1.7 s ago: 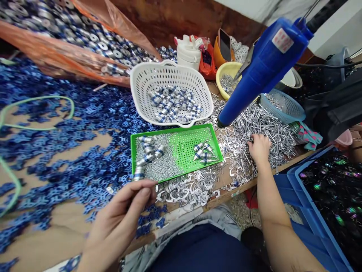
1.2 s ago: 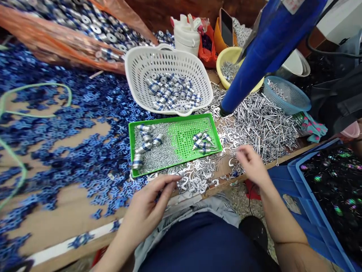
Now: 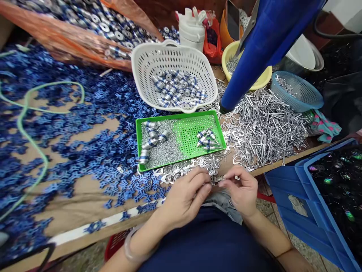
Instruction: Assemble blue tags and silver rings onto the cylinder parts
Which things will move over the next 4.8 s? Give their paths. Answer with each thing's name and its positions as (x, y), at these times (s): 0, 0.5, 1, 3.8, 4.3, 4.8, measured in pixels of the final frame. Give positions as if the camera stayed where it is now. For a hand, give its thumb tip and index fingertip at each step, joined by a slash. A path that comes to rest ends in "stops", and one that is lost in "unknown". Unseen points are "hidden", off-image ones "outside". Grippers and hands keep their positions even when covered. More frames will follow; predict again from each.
silver cylinder with blue band: hidden (201, 179) hidden (194, 149) stops
thin silver metal rod: (227, 178) (213, 174) (208, 176) (205, 150) stops
thin silver metal rod: hidden hidden hidden hidden (281, 111) (261, 142)
left hand: (206, 184)/(211, 186) (201, 176)/(206, 177) (204, 178)/(208, 179) unknown
right hand: (218, 177)/(223, 178) (222, 176)/(219, 173) (213, 182)/(209, 176) (258, 106)/(259, 109) (287, 108)/(281, 108) (280, 131)/(273, 128)

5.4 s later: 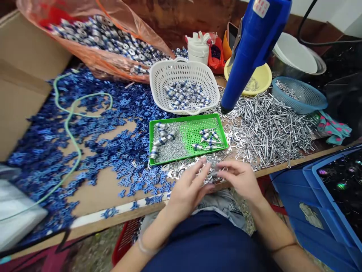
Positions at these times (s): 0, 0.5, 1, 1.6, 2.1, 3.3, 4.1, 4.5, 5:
silver cylinder with blue band: (170, 136) (170, 136) (170, 136) (170, 136) (170, 136) (173, 135) (204, 167) (211, 177) (212, 140)
thin silver metal rod: (222, 170) (249, 149) (224, 188) (236, 172) (235, 178) (227, 162) (219, 168) (217, 176) (219, 140)
left hand: (206, 180)/(207, 166) (207, 187)/(208, 184) (219, 187)/(218, 182) (225, 171)/(225, 171) (222, 178)/(225, 176) (179, 138)/(175, 135) (201, 171)/(206, 162) (204, 180)/(212, 171) (164, 149)/(151, 145)
right hand: (222, 170)/(220, 161) (252, 152)/(257, 142) (226, 188)/(219, 182) (246, 176)/(242, 173) (246, 181)/(242, 179) (236, 162)/(233, 162) (229, 175)/(223, 170) (213, 180)/(206, 173) (215, 142)/(213, 137)

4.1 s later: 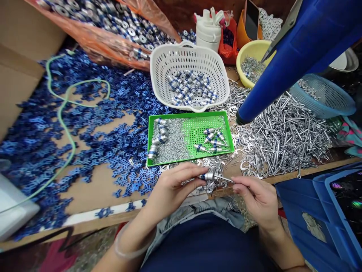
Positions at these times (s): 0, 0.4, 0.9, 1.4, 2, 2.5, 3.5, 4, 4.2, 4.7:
silver cylinder with blue band: (207, 177) (214, 187) (217, 142) hidden hidden hidden hidden hidden hidden hidden
silver cylinder with blue band: (153, 152) (153, 152) (154, 150) (143, 155) (168, 181) (182, 186) (210, 194) (205, 189) (206, 191) (210, 198)
thin silver metal rod: (224, 179) (221, 186) (225, 142) hidden hidden hidden hidden hidden hidden hidden
thin silver metal rod: hidden hidden hidden hidden hidden (234, 163) (227, 190) (213, 190) hidden hidden
left hand: (203, 181)/(210, 171) (206, 191)/(216, 182) (163, 148)/(149, 143) (148, 159)/(136, 142) (175, 178)/(178, 175) (212, 188)/(215, 187) (217, 203)/(221, 191) unknown
right hand: (234, 188)/(228, 182) (216, 190)/(208, 180) (220, 145)/(218, 139) (264, 133)/(261, 132) (272, 124)/(267, 125) (235, 167)/(232, 166) (226, 197)/(221, 192) (216, 195)/(217, 195) (210, 193)/(215, 193) (216, 204)/(212, 198)

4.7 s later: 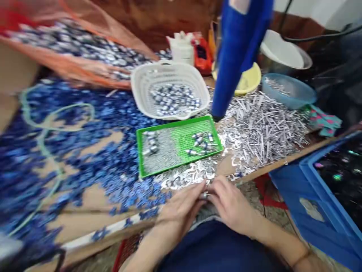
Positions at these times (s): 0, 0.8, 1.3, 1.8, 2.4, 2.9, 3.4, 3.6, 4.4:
silver cylinder with blue band: (204, 196) (198, 142) hidden hidden hidden hidden hidden hidden hidden
silver cylinder with blue band: hidden (147, 151) hidden hidden hidden (206, 188) (190, 187) (192, 181) (191, 187)
thin silver metal rod: hidden hidden hidden (254, 114) (242, 162) (227, 182) (205, 186) (202, 195) (203, 192)
left hand: (198, 202)/(206, 184) (154, 151)/(147, 142) (140, 152)/(143, 141) unknown
right hand: (210, 200)/(206, 196) (199, 145)/(200, 139) (242, 118)/(242, 117) (251, 117)/(251, 114) (251, 160)/(254, 158) (232, 183)/(236, 180) (215, 193)/(207, 187) (212, 205)/(203, 199) (206, 196)/(198, 179)

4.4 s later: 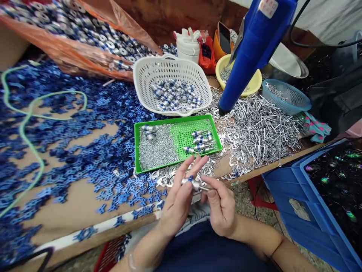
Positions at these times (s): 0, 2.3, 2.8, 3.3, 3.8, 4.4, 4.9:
silver cylinder with blue band: hidden hidden (144, 137) (144, 137) (145, 138) (155, 177) (178, 201)
thin silver metal rod: hidden hidden hidden hidden (225, 143) (185, 182) hidden
left hand: (186, 181)/(190, 159) (164, 197)/(163, 187) (223, 200)/(217, 170) (181, 179)/(183, 164) (155, 137)/(148, 134) (169, 176)/(172, 162) (190, 203)/(188, 197)
right hand: (208, 192)/(200, 175) (174, 212)/(181, 219) (209, 163)/(203, 172) unknown

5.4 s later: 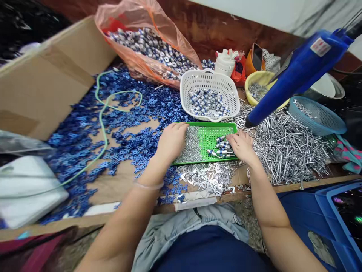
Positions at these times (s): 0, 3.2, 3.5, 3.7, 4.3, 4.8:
silver cylinder with blue band: (184, 128) hidden hidden hidden (181, 204) (187, 202)
thin silver metal rod: hidden hidden (205, 190) (193, 200) (196, 202) (198, 205)
left hand: (185, 133)/(190, 128) (179, 228)/(185, 218) (186, 210)/(191, 198) (179, 208)/(182, 200) (168, 206)/(186, 185) (173, 241)/(177, 179)

